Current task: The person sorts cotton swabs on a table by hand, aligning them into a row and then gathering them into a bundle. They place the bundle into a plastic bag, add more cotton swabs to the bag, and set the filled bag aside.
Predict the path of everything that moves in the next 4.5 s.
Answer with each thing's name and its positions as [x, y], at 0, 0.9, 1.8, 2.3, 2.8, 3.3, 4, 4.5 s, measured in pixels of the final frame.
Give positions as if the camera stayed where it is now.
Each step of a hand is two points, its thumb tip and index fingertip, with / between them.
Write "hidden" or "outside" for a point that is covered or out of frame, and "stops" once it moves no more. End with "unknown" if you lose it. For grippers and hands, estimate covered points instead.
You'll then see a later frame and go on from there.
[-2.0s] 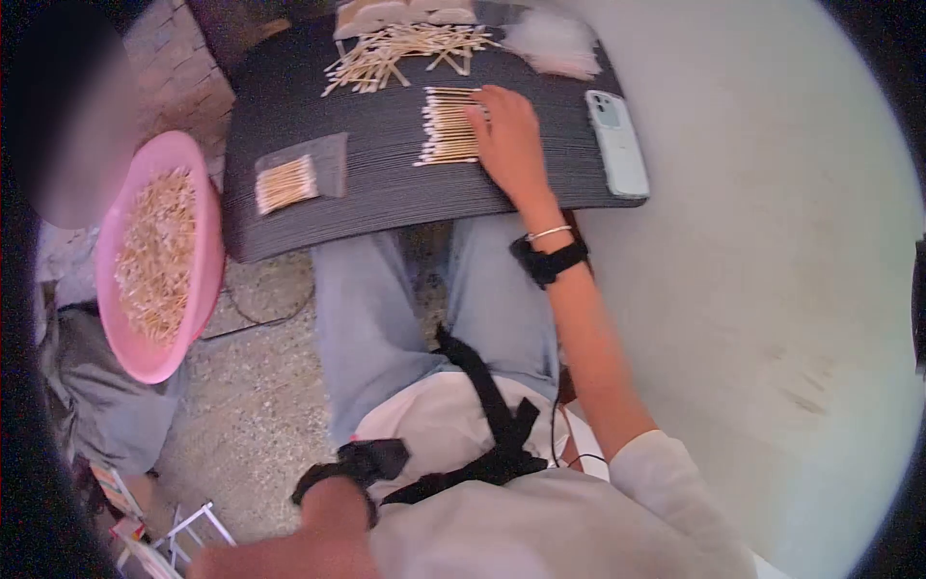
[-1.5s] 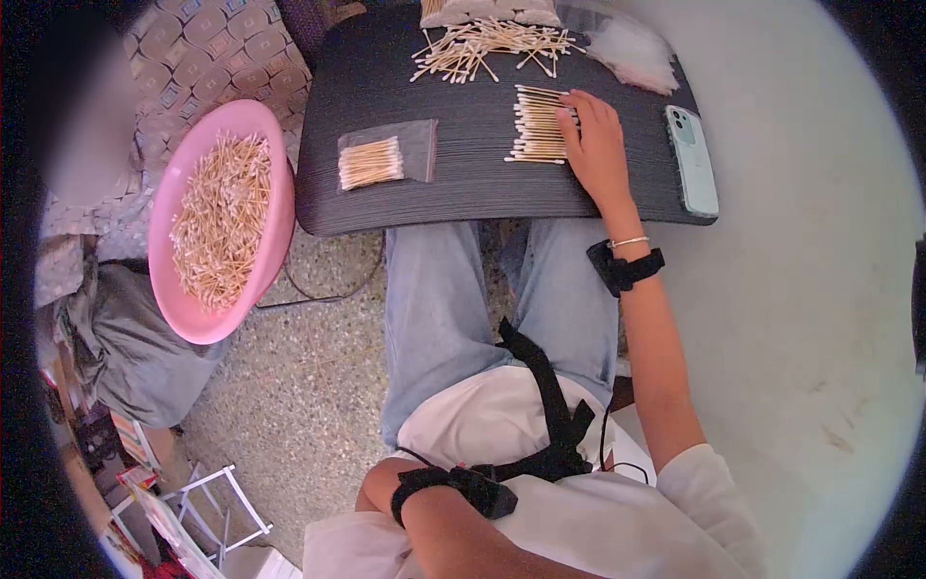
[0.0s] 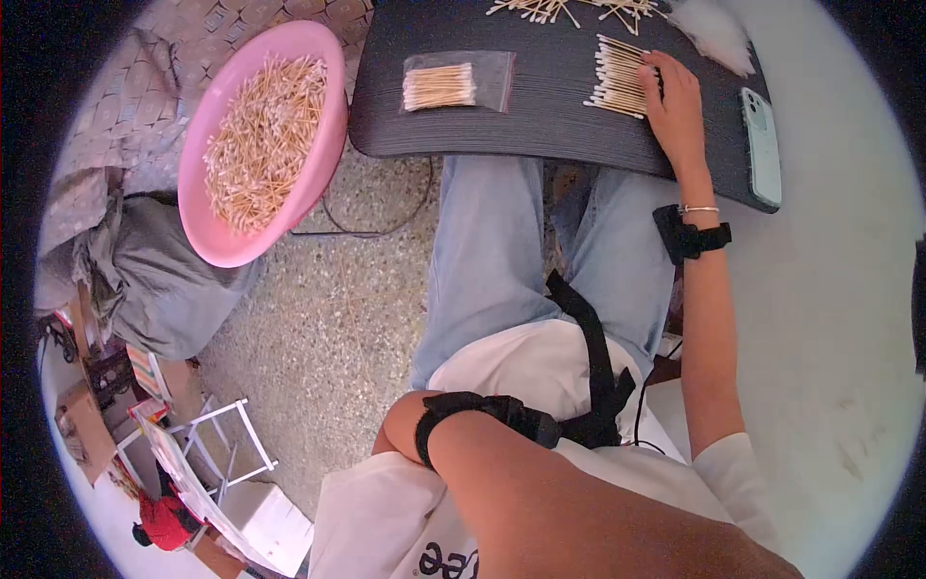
small bundle of cotton swabs: [622, 94] [622, 94] [631, 98] [627, 112] [620, 115] [614, 118] [607, 194] [627, 218]
left hand: outside [769, 475]/[807, 465] [617, 118]/[626, 74] [612, 118]/[623, 90] [602, 122]/[611, 102] [598, 115]/[598, 103] [632, 152]/[640, 158] [624, 188]/[603, 191]
right hand: [640, 70]/[647, 56] [637, 70]/[647, 48] [625, 116]/[642, 75] [639, 129]/[635, 90] [629, 127]/[630, 114] [621, 119]/[625, 111] [597, 212]/[586, 188] [620, 218]/[596, 260]

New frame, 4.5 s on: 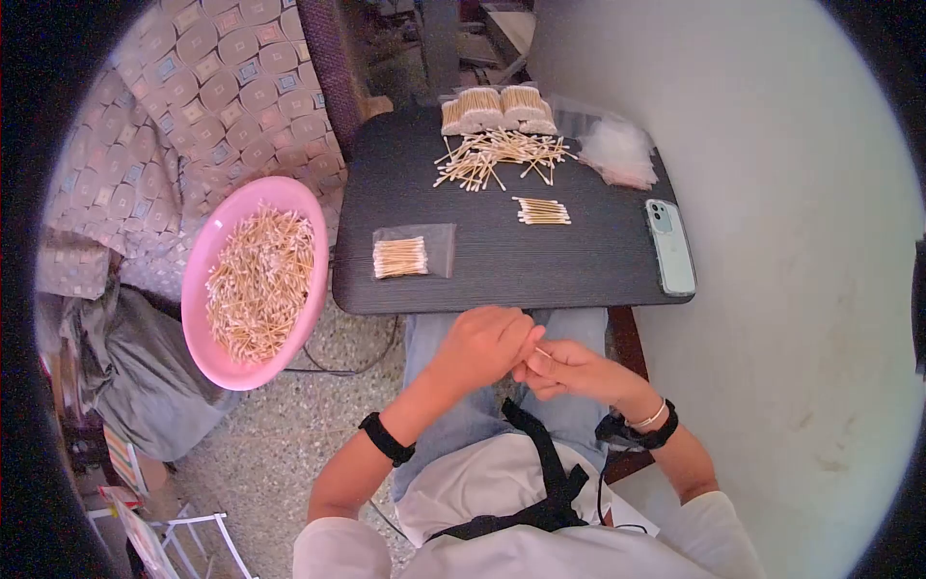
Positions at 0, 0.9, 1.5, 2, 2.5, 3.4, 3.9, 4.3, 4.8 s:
small bundle of cotton swabs: [540, 352] [509, 318] [475, 302] [460, 283] [456, 282] [449, 281] [452, 280] hidden hidden
clear zip bag of cotton swabs: [414, 252] [426, 267] [423, 282] [420, 283] [424, 279] stops
left hand: [535, 330]/[520, 335] [461, 279]/[429, 249] [442, 288]/[438, 276] [437, 281]/[436, 269] [449, 280]/[452, 260] [464, 289]/[456, 260] [469, 282]/[454, 263] [459, 281]/[451, 262] [452, 279]/[454, 260]
right hand: [531, 354]/[521, 385] [519, 321]/[522, 342] [480, 312]/[494, 316] [461, 292]/[480, 296] [458, 281]/[466, 280] [469, 282]/[466, 267] [472, 271]/[468, 262] stops

